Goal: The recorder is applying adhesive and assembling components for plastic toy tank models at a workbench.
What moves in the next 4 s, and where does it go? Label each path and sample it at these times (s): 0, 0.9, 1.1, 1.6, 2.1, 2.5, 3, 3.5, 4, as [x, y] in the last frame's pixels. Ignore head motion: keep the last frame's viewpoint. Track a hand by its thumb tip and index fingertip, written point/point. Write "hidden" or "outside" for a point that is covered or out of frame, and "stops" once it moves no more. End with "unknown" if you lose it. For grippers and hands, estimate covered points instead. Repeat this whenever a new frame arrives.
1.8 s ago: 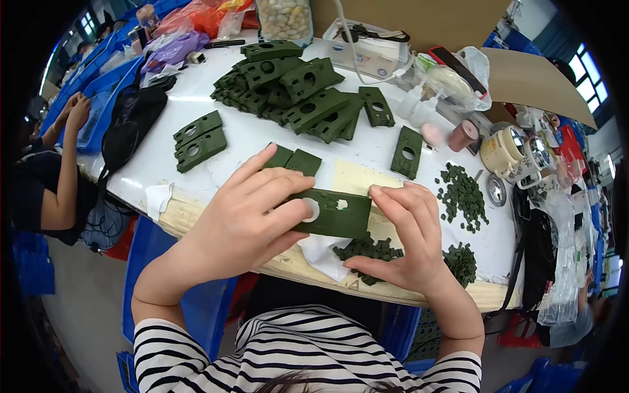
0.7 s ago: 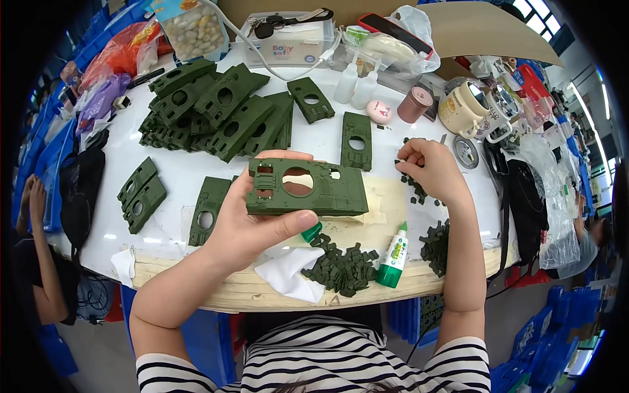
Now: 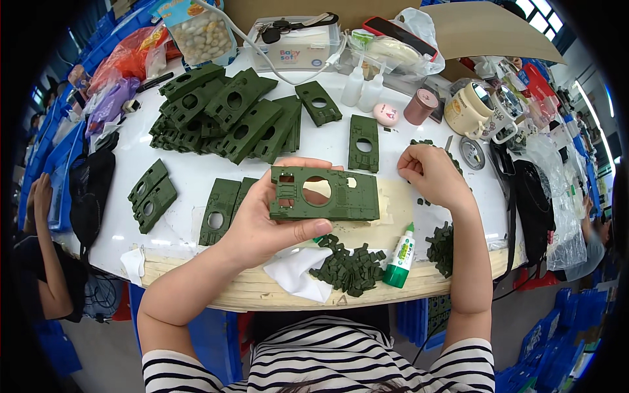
green toy tank hull: [324, 195] [330, 214] [331, 219] [331, 223] [330, 222] [330, 225] [331, 227] stops
small green plastic hatch piece: hidden [377, 201] [375, 207] [374, 211] [382, 206] [373, 212] [369, 212] [367, 211] hidden
left hand: [329, 228]/[326, 168] [334, 246]/[335, 183] [337, 250]/[342, 190] [338, 251]/[342, 195] [338, 259]/[337, 196] [340, 253]/[344, 198] [342, 256]/[347, 201] [343, 256]/[348, 205] [339, 262]/[343, 208]
right hand: [407, 170]/[406, 165] [382, 209]/[382, 195] [377, 217]/[379, 204] [376, 221]/[379, 210] [388, 211]/[386, 199] [380, 221]/[382, 212] [375, 222]/[378, 215] [374, 219]/[377, 215] unknown

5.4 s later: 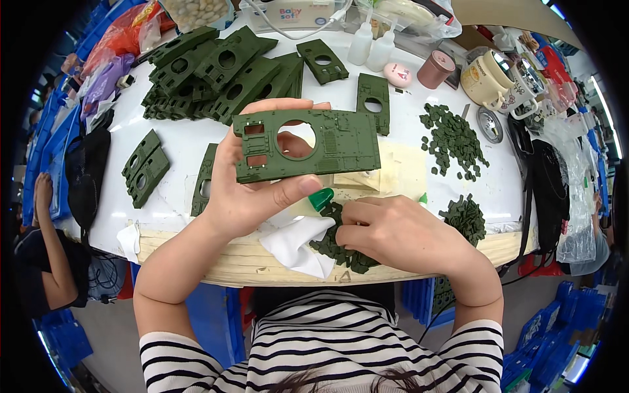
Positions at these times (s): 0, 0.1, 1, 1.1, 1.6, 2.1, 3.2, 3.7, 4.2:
green toy tank hull: [308, 145] [307, 145] [308, 140] [310, 140] [316, 139] [340, 180] [349, 206] [351, 215] [352, 216]
small green plastic cover piece: hidden hidden hidden hidden [401, 203] [383, 145] [373, 165] [353, 189] [350, 189]
left hand: [318, 182]/[302, 105] [318, 182]/[303, 102] [320, 178]/[302, 104] [321, 178]/[301, 104] [311, 168]/[308, 100] [323, 184]/[335, 122] [340, 217]/[350, 144] [347, 231]/[359, 151] [350, 233]/[360, 149]
right hand: [364, 241]/[353, 237] [365, 243]/[353, 238] [360, 246]/[351, 236] [360, 251]/[350, 241] [401, 203]/[394, 190] [391, 152]/[378, 129] [381, 171]/[379, 167] [363, 198]/[370, 190] [361, 198]/[371, 190]

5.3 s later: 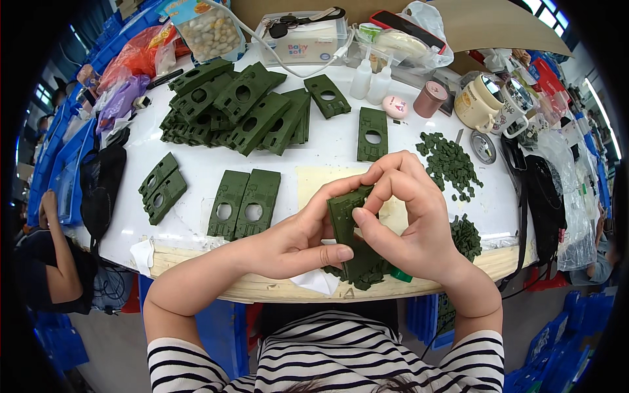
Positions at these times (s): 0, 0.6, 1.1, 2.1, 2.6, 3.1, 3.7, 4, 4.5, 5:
green toy tank hull: [352, 236] [352, 230] [345, 232] [340, 225] [336, 222] [328, 214] [317, 188] [307, 171] [315, 175] [323, 189]
small green plastic cover piece: [351, 211] [339, 205] [336, 197] [356, 191] [362, 193] [358, 187] [360, 167] [352, 164] [361, 174] hidden
small green plastic cover piece: hidden hidden hidden hidden hidden hidden hidden [382, 191] [379, 192] [369, 214]
left hand: [349, 250]/[360, 178] [341, 249]/[355, 174] [338, 236]/[352, 175] [332, 204]/[359, 185] [325, 194]/[354, 185] [317, 178]/[343, 196] [335, 231]/[328, 140] [316, 194]/[320, 137] [319, 186]/[329, 139] [326, 208]/[340, 158]
right hand: [362, 218]/[377, 213] [389, 192]/[402, 189] [443, 234]/[450, 228] [436, 234]/[439, 223] [441, 202]/[441, 196] [388, 227]/[380, 223] [372, 218]/[370, 212] [391, 195]/[383, 189] [387, 194]/[379, 186] [381, 222]/[385, 215]

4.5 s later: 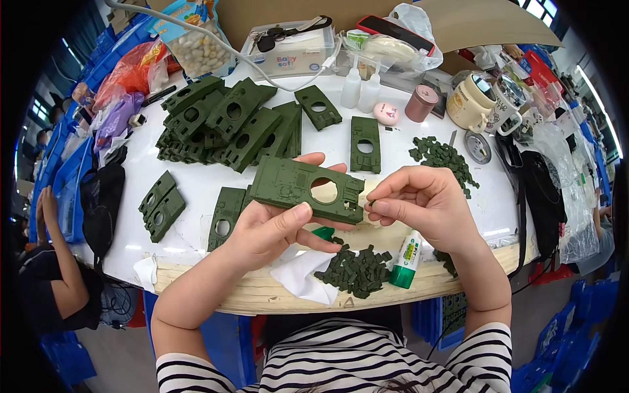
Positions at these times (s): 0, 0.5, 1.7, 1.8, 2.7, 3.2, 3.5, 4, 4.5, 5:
green toy tank hull: [308, 190] [317, 203] [317, 205] [316, 204] [304, 212] [305, 220] [274, 195] [184, 238] [194, 224] [201, 225]
small green plastic cover piece: [371, 203] [363, 226] [355, 227] [355, 226] [334, 249] [329, 262] [297, 231] hidden hidden hidden
left hand: [311, 202]/[320, 153] [319, 223]/[332, 170] [320, 229]/[331, 172] [319, 228]/[330, 172] [290, 238]/[335, 181] [292, 241]/[337, 192] [262, 183]/[298, 161] [184, 218]/[188, 235] [194, 208]/[190, 212] [179, 213]/[165, 209]
right hand: [379, 205]/[372, 197] [375, 232]/[378, 226] [370, 230]/[376, 222] [368, 228]/[374, 221] [372, 237]/[362, 220] [370, 233]/[360, 221] [376, 213]/[369, 206] [379, 211]/[371, 206] [374, 216]/[368, 210] [378, 208]/[377, 202]

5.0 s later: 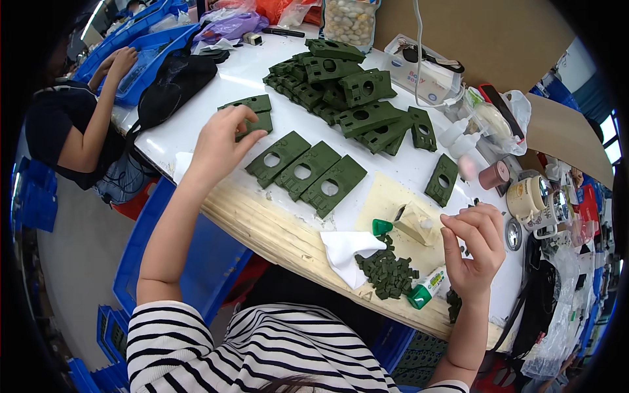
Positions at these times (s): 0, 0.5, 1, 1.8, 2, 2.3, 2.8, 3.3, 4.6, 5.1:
green toy tank hull: [255, 126] [274, 117] [438, 190] [419, 175] [418, 188] [419, 195] [428, 205] [425, 211] [424, 216] [426, 210]
small green plastic hatch piece: hidden hidden hidden [473, 207] [464, 214] [453, 223] [453, 219] [436, 219] [429, 219] [433, 207]
left hand: [262, 134]/[250, 123] [263, 140]/[257, 121] [412, 204]/[442, 167] [400, 192]/[422, 155] [398, 206]/[422, 169] [396, 213]/[424, 174] [399, 222]/[430, 186] [398, 229]/[428, 193] [398, 229]/[428, 199] [399, 227]/[430, 192]
right hand: [444, 229]/[450, 222] [495, 208]/[497, 207] [462, 225]/[467, 226] [475, 216]/[475, 205] [466, 222]/[466, 208] [456, 229]/[457, 215] [453, 227]/[457, 211] [440, 228]/[447, 221] [434, 225]/[445, 229] [447, 219]/[449, 204]

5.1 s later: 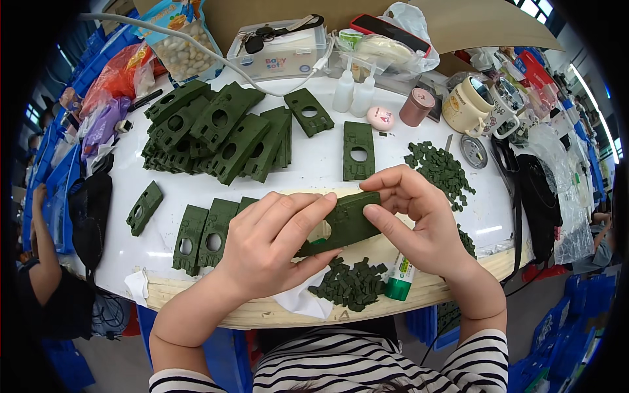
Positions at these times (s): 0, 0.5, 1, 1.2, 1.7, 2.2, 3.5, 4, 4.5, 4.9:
green toy tank hull: [338, 222] [329, 215] [290, 172] [287, 172] [287, 171] [286, 170] [290, 174] [294, 179] [300, 193] [305, 195]
small green plastic hatch piece: [349, 206] [356, 193] hidden hidden hidden hidden hidden hidden hidden hidden
small green plastic cover piece: hidden hidden hidden hidden hidden hidden [364, 223] [369, 222] [374, 201] [388, 196]
left hand: [327, 244]/[331, 199] [332, 263]/[313, 167] [282, 191]/[273, 142] [280, 192]/[271, 145] [275, 188]/[270, 146] [272, 187]/[270, 145] [284, 199]/[269, 144] [293, 208]/[273, 151] [309, 227]/[278, 165] [312, 229]/[283, 169]
right hand: [373, 211]/[368, 189] [389, 202]/[381, 177] [352, 280]/[348, 272] [358, 284]/[344, 269] [354, 288]/[350, 278] [352, 292]/[351, 286] [371, 236]/[361, 211] [382, 229]/[368, 213] [385, 204]/[370, 189] [396, 200]/[386, 191]

